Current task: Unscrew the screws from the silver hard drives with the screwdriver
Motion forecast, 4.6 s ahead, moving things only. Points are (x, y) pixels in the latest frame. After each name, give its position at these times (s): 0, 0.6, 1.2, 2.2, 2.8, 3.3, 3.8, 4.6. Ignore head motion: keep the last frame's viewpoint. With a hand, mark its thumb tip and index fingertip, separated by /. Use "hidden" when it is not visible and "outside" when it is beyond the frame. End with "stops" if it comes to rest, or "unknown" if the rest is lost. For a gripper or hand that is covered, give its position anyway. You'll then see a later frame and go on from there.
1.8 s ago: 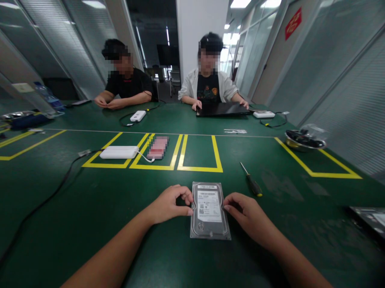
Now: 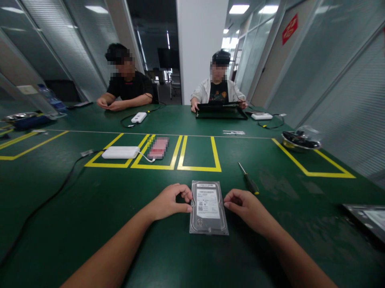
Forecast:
black and yellow screwdriver: (249, 181) (248, 179) (248, 180) (255, 177) (255, 181) (247, 184) (244, 185) (234, 188)
left hand: (193, 210)/(191, 201) (206, 207)/(207, 203) (223, 226)/(227, 207) (222, 226)/(224, 208) stops
right hand: (226, 203)/(225, 204) (250, 190)/(252, 182) (251, 189)/(251, 182) (273, 168)/(266, 170) (260, 178)/(271, 164) (249, 184)/(259, 170) (247, 188)/(254, 171) (237, 186)/(235, 175)

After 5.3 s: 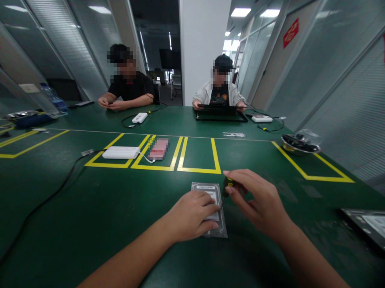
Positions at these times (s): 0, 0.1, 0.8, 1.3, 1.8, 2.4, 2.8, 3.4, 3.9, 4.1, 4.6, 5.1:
black and yellow screwdriver: (227, 190) (227, 190) (229, 192) (232, 195) (236, 196) (238, 194) (237, 194) (238, 194) (237, 194) (237, 194) stops
right hand: (231, 187)/(224, 176) (232, 188)/(223, 176) (236, 192)/(227, 182) (238, 195)/(231, 185) (246, 197)/(237, 185) (250, 195)/(243, 183) (249, 194)/(243, 182) (249, 194)/(243, 182) (248, 193)/(243, 181) (247, 192)/(244, 181) (246, 190)/(242, 180) (244, 191)/(239, 180)

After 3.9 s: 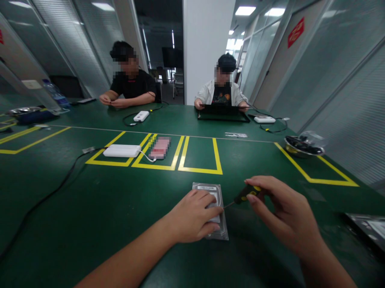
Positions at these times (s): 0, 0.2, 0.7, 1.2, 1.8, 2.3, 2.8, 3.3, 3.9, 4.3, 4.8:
left hand: (220, 229)/(223, 212) (220, 229)/(223, 212) (220, 229)/(223, 212) (219, 229)/(222, 212) (218, 227)/(221, 213) (218, 228)/(221, 213) (218, 227)/(221, 212) (218, 227)/(222, 212) (218, 227)/(221, 212) (219, 217)/(222, 208) (222, 216)/(223, 207)
right hand: (252, 196)/(247, 184) (250, 195)/(248, 183) (250, 192)/(246, 183) (247, 194)/(242, 183) (249, 194)/(242, 180) (245, 197)/(241, 180) (242, 199)/(241, 184) (242, 197)/(242, 185) (249, 196)/(243, 181) (243, 197)/(242, 184) (245, 197)/(241, 185)

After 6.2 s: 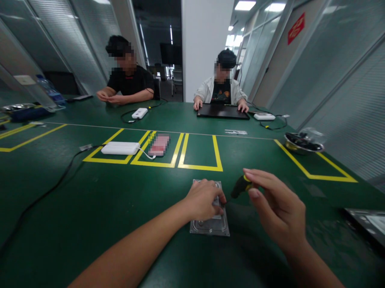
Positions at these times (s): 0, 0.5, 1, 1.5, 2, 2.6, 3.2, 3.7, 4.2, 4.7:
right hand: (248, 191)/(246, 178) (250, 190)/(245, 177) (244, 192)/(246, 180) (244, 191)/(244, 178) (246, 190)/(245, 178) (245, 189)/(245, 177) (245, 186)/(244, 175) (245, 189)/(242, 177) (244, 191)/(241, 177) (241, 189)/(240, 176)

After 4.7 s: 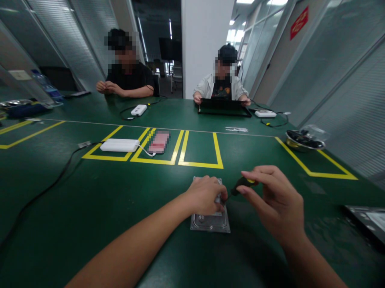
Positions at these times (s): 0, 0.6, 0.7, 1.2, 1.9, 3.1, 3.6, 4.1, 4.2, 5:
left hand: (224, 209)/(224, 201) (224, 209)/(225, 201) (224, 209)/(225, 201) (224, 210)/(225, 201) (224, 209)/(225, 202) (224, 209)/(225, 201) (224, 209)/(225, 201) (223, 210)/(224, 199) (220, 210)/(223, 197) (194, 197)/(193, 187)
right hand: (242, 186)/(242, 173) (244, 186)/(245, 176) (248, 184)/(245, 175) (246, 185)/(244, 174) (247, 187)/(249, 177) (248, 186)/(247, 172) stops

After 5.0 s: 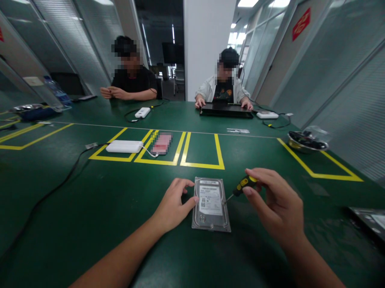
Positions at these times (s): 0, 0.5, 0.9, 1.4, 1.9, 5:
black and yellow screwdriver: (239, 190) (239, 188) (251, 182) (268, 186) (268, 193) (264, 190)
left hand: (195, 197)/(194, 187) (198, 200)/(196, 184) (199, 240)/(201, 186) (192, 237)/(202, 191) (191, 235)/(202, 190) (193, 234)/(203, 190)
right hand: (247, 187)/(246, 172) (246, 187)/(245, 170) (259, 180)/(264, 163) (267, 184)/(276, 186) (266, 197)/(272, 194) unknown

